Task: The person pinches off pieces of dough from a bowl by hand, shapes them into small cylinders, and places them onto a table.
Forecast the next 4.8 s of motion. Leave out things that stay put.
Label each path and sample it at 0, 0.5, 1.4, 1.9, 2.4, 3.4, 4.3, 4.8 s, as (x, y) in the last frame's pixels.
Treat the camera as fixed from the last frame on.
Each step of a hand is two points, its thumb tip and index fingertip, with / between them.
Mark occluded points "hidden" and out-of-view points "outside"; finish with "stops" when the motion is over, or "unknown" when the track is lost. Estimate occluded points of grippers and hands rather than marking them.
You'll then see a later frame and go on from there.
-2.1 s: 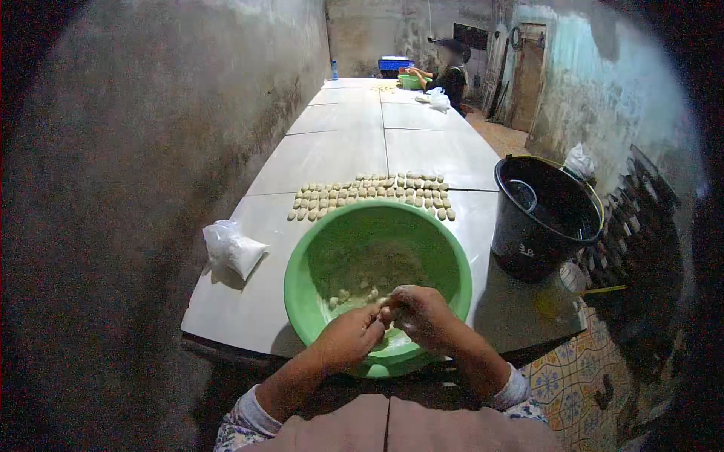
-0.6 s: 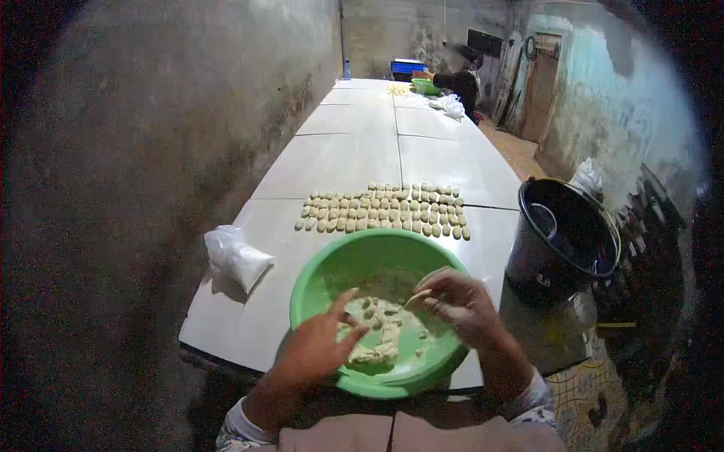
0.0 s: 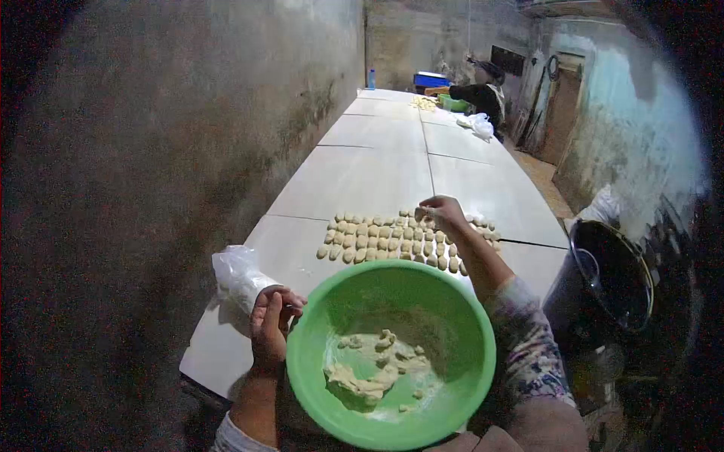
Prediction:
large lump of dough: (362, 383) (362, 383) (362, 383) (356, 378) (433, 369) (444, 349) (427, 357) (419, 375)
small dough cylinder: (421, 212) (398, 211) stops
left hand: (279, 291)/(289, 288) (255, 293)/(272, 299) (271, 296)/(282, 294) (291, 303)/(294, 299) (434, 350)/(437, 333) (443, 371)/(424, 367) (423, 379)/(420, 353) (426, 363)/(429, 356)
right hand: (419, 204)/(420, 203) (404, 200)/(400, 197) (419, 199)/(415, 196) (390, 374)/(378, 368) (440, 376)/(433, 369) (469, 362)/(460, 361) (471, 338)/(458, 338) (445, 361)/(439, 350)

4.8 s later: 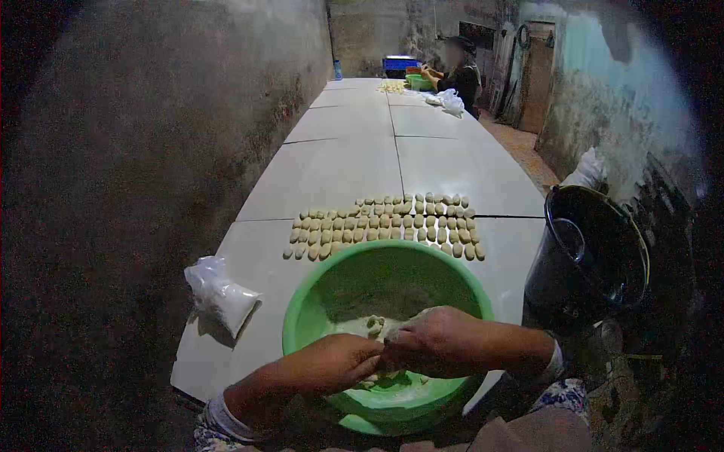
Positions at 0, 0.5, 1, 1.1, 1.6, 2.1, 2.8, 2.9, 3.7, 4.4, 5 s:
small dough cylinder: hidden hidden hidden hidden (398, 329) (379, 316) (378, 322) (374, 325) (374, 325) (373, 331) (379, 328)
left hand: (382, 360)/(388, 352) (368, 369)/(365, 356) (379, 363)/(358, 358) (374, 370)/(363, 357) (381, 337)/(376, 323) (375, 331)/(378, 298) (379, 331)/(395, 306) (374, 336)/(392, 312) (374, 319)/(391, 320) (375, 338)/(383, 329) (379, 329)/(381, 339)
right hand: (403, 358)/(397, 346) (436, 334)/(432, 328) (408, 320)/(405, 313) (406, 322)/(406, 311) (397, 322)/(396, 311) (392, 312)/(381, 309) (394, 321)/(375, 303) (392, 324)/(368, 304) (394, 327)/(376, 316) (389, 335)/(373, 317) (385, 335)/(378, 319)

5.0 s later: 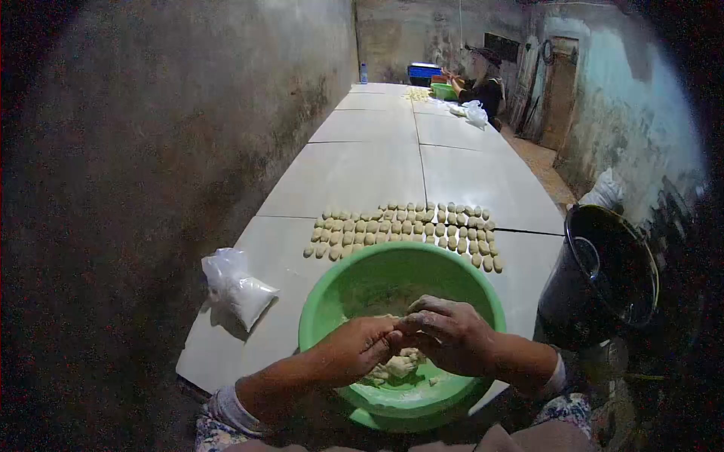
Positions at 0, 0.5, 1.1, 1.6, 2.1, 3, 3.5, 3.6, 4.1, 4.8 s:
small dough cylinder: (402, 331) (415, 318) (413, 324) (405, 327) (403, 326) (395, 305) (398, 322) stops
left hand: (403, 331)/(401, 342) (372, 343)/(382, 335) (397, 336)/(394, 322) (397, 321)/(423, 316) (398, 325)/(396, 340) (394, 310)/(408, 295) (402, 323)/(415, 326) (400, 325)/(411, 325) (400, 332)/(402, 329) (399, 326)/(407, 335)
right hand: (407, 339)/(402, 322) (425, 319)/(420, 315) (418, 328)/(410, 317) (417, 335)/(408, 317) (407, 341)/(393, 318) (414, 320)/(417, 293) (415, 326)/(399, 314) (413, 325)/(399, 317) (411, 339)/(393, 315) (412, 327)/(415, 311)

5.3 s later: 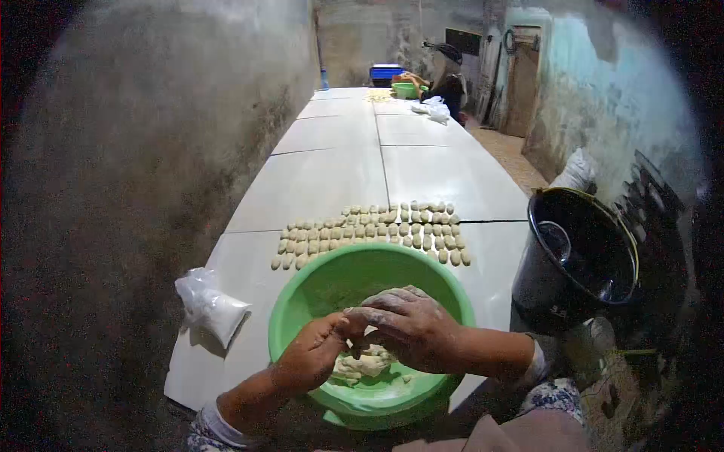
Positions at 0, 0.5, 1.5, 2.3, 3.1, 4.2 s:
green plastic bowl: (372, 333) (372, 333) (372, 333) (372, 333) (372, 333) (334, 335)
small dough cylinder: (353, 328) (351, 332) (355, 329) (369, 334) (367, 325) (393, 209)
left hand: (348, 315)/(372, 323) (361, 329)/(366, 337) (361, 334)/(364, 353) (372, 341)/(376, 343) (364, 338)/(367, 335) (272, 295)/(265, 264)
right hand: (377, 333)/(354, 310) (374, 339)/(357, 321) (368, 341)/(355, 331) (376, 328)/(369, 323) (369, 335)/(369, 321) (393, 195)/(395, 195)

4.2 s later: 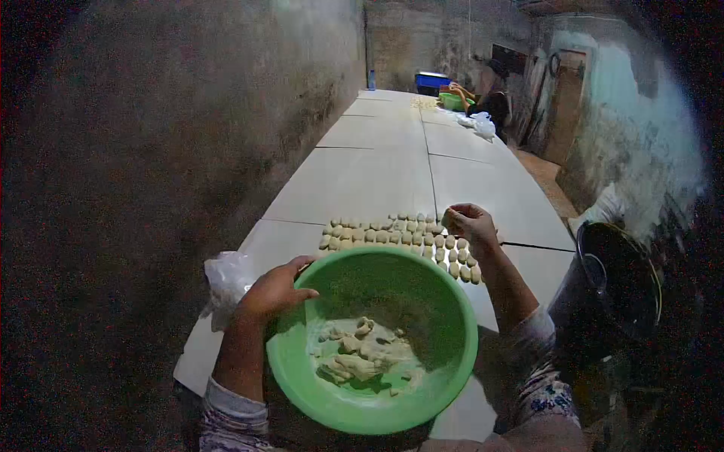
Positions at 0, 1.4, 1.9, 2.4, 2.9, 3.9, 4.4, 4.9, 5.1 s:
green plastic bowl: (372, 340) (366, 349) (369, 354) (407, 383) (406, 386) (399, 375) stops
large lump of dough: (354, 367) (354, 367) (354, 367) (354, 367) (380, 410) (407, 369) (402, 362) (379, 374) (365, 388)
small dough cylinder: (448, 220) (385, 216) stops
left hand: (316, 292)/(313, 259) (324, 294)/(328, 269) (327, 294)/(331, 269) (371, 319)/(380, 291) (374, 318)/(385, 291) (380, 328)/(390, 299) (394, 378)/(406, 312) (381, 367)/(383, 358) (386, 363)/(397, 340)
right hand: (450, 207)/(450, 207) (388, 214)/(384, 212) (410, 201)/(408, 197) (401, 404)/(368, 372) (408, 415)/(385, 407) (423, 376)/(396, 358) (421, 367)/(394, 350) (408, 368)/(392, 350) (410, 357)/(394, 344)

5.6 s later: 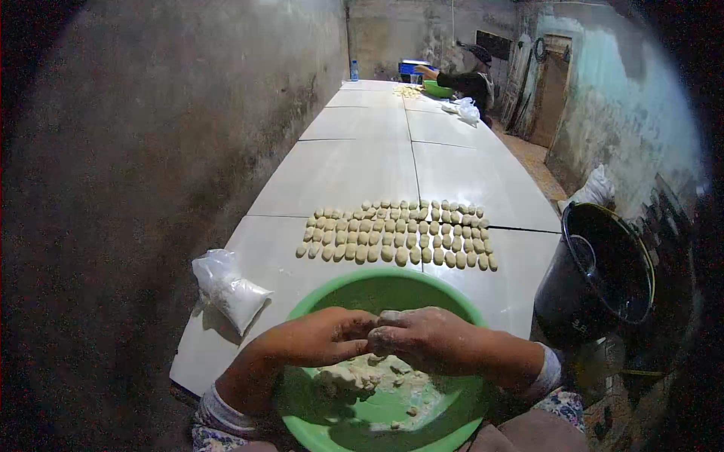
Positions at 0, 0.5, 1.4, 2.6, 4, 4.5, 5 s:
small dough piece: (372, 336) (379, 340) (391, 324) (387, 321) (378, 343) (379, 331) (377, 332)
left hand: (373, 347)/(381, 331) (372, 347)/(378, 346) (361, 346)/(368, 338) (374, 335)/(371, 329) (374, 353)/(380, 341) (375, 335)/(390, 294) (377, 341)/(392, 321)
right hand: (393, 351)/(369, 333) (393, 346)/(377, 325) (400, 336)/(391, 321) (399, 328)/(381, 298) (401, 358)/(378, 342) (395, 346)/(379, 327) (399, 347)/(388, 328)

